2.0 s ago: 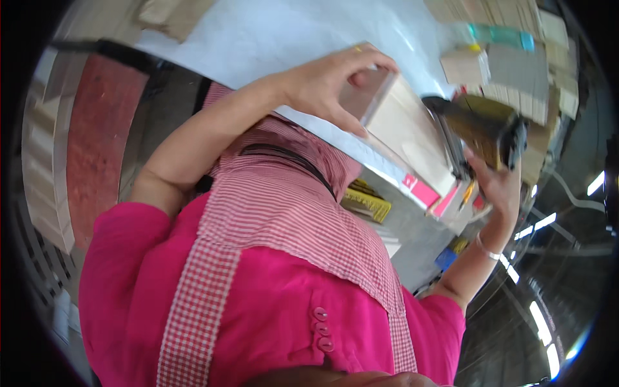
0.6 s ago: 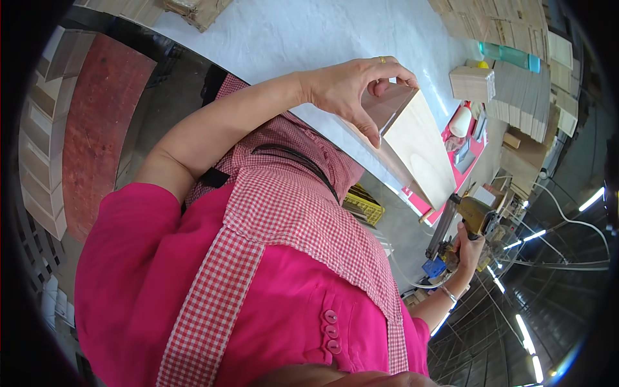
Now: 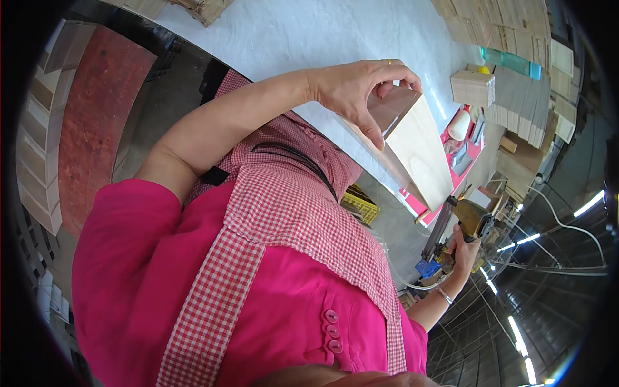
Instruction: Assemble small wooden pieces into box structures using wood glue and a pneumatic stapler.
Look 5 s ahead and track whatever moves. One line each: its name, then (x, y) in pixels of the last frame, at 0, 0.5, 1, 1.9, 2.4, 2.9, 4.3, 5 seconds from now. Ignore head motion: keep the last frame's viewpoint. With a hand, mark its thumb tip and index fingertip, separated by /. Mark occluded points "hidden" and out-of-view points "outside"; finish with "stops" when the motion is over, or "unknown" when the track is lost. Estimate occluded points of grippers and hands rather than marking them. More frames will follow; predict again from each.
pneumatic stapler: (464, 223) (463, 221) (469, 219) (465, 220) (463, 220) (463, 219) (499, 169) (476, 121)
right hand: (457, 223)/(457, 231) (456, 224)/(457, 232) (462, 223)/(464, 224) (456, 223)/(455, 227) (457, 222)/(456, 232) (457, 222)/(456, 231) (481, 200)/(486, 197) (471, 180)/(484, 162)

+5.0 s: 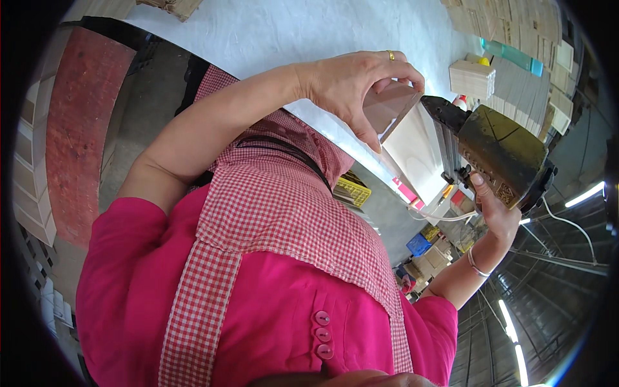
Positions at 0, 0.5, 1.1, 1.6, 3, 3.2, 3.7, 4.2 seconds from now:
rectangular wooden box frame: (406, 150) (404, 150) (394, 141) (395, 131) (407, 127) (405, 119) (395, 109) (411, 124)
pneumatic stapler: (491, 155) (492, 150) (464, 185) (463, 181) (424, 169) (431, 175) stops
right hand: (467, 178)/(481, 160) (466, 169)/(475, 151) (443, 203)/(458, 187) (440, 202)/(457, 180) (421, 163)/(432, 162) (456, 162)/(466, 159) (398, 138)/(442, 115) (454, 145)/(476, 140)

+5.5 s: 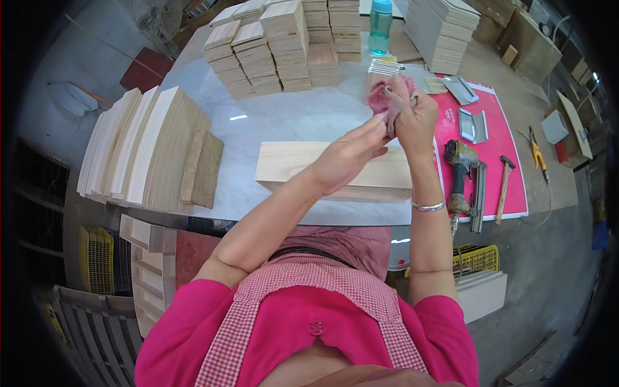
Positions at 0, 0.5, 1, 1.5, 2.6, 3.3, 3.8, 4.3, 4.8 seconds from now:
rectangular wooden box frame: (334, 170) (334, 170) (334, 170) (334, 170) (321, 159) (316, 166) (310, 181) stops
pink cloth rag: (389, 100) (359, 106) (415, 116) (442, 123) stops
left hand: (379, 126)/(399, 116) (363, 142)/(386, 123) (228, 148)/(239, 150) (208, 164)/(214, 162) (246, 177)/(255, 166) (239, 189)/(251, 185) (225, 154)/(244, 160) (229, 150)/(242, 159) (249, 199)/(244, 198)
right hand: (393, 83)/(389, 86) (349, 98)/(352, 96) (448, 106)/(459, 113) (461, 135)/(476, 130) (442, 164)/(424, 163) (425, 175)/(407, 177) (422, 147)/(399, 155) (410, 132)/(400, 143) (418, 114)/(438, 109)

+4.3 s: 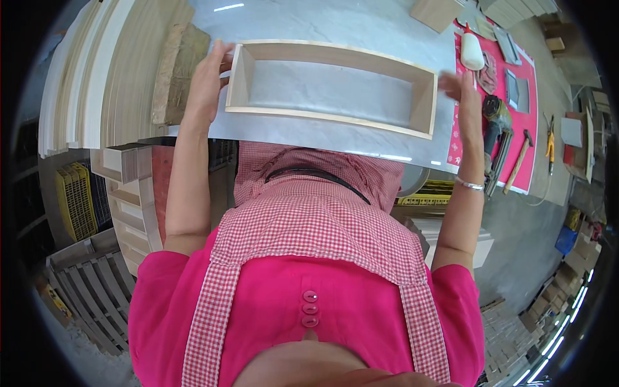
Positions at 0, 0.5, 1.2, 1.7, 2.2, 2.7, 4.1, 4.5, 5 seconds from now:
rectangular wooden box frame: (333, 87) (333, 87) (354, 102) (342, 71) (333, 75) stops
white glue bottle with red nozzle: (471, 50) (471, 48) (545, 88) (527, 87) (331, 73) (296, 85) (356, 38) (413, 59) (468, 91)
left hand: (221, 43)/(237, 53) (251, 113)/(243, 111) (355, 56)/(342, 60) (354, 29)/(343, 22) (338, 125)/(351, 112) (339, 140)/(351, 123) (336, 134)/(344, 120) (335, 134)/(344, 119) (331, 135)/(340, 117)
right hand: (466, 73)/(443, 75) (459, 49)/(481, 54) (569, 128)/(544, 97) (565, 136)/(528, 88) (337, 74)/(360, 37) (299, 93)/(316, 50) (356, 37)/(382, 16) (414, 58)/(440, 45) (469, 90)/(490, 86)

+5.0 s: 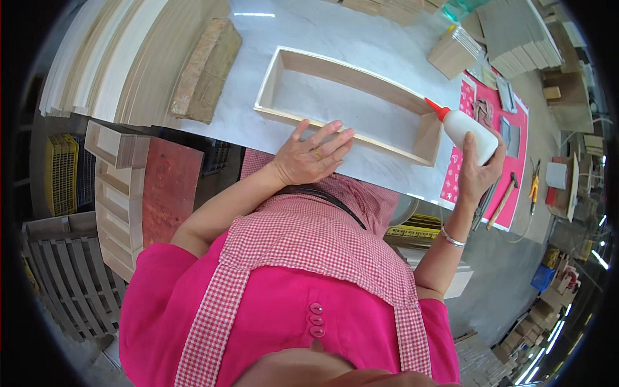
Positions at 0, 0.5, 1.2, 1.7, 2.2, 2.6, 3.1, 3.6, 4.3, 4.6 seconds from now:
white glue bottle with red nozzle: (468, 134) (481, 149) (473, 197) (344, 129) (337, 130) (396, 160) (452, 194) (469, 202) (482, 104) (474, 102)
left hand: (338, 159)/(350, 143) (335, 158)/(347, 142) (336, 155)/(346, 142) (303, 157)/(301, 156) (270, 138)/(268, 143) (266, 132)/(266, 129) (261, 128)/(260, 126) (260, 128)/(258, 127) (250, 126)/(254, 132) (238, 116)/(238, 128)
right hand: (469, 133)/(488, 130) (482, 146)/(497, 144) (474, 193)/(494, 188) (353, 130)/(380, 108) (350, 125)/(375, 105) (408, 154)/(431, 139) (457, 190)/(475, 183) (472, 201)/(486, 198) (468, 97)/(479, 111) (501, 145)/(512, 152)

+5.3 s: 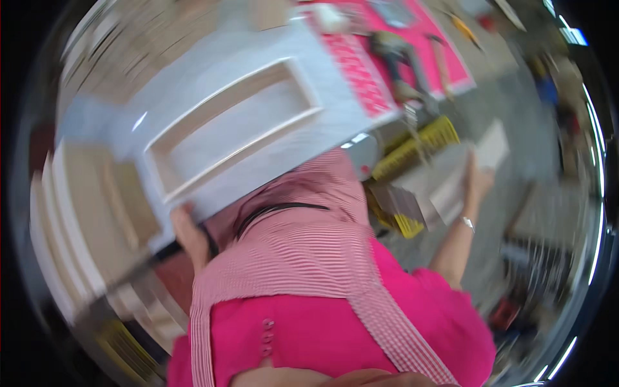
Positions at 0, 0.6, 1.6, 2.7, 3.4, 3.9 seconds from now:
pneumatic stapler: (399, 66) (399, 66) (399, 66) (399, 66) (405, 56) (416, 77)
thin plywood panel: (469, 174) (212, 126) (217, 128) (238, 122) stops
left hand: (182, 214)/(188, 207) (187, 200)/(188, 213) (183, 191)/(175, 189) (169, 201)/(165, 194) (285, 124)/(257, 95) (293, 122)/(274, 84)
right hand: (469, 151)/(485, 167) (261, 133)/(198, 99) (244, 141)/(196, 109) (335, 114)/(338, 109) (396, 76)/(415, 59) (408, 97)/(422, 95)

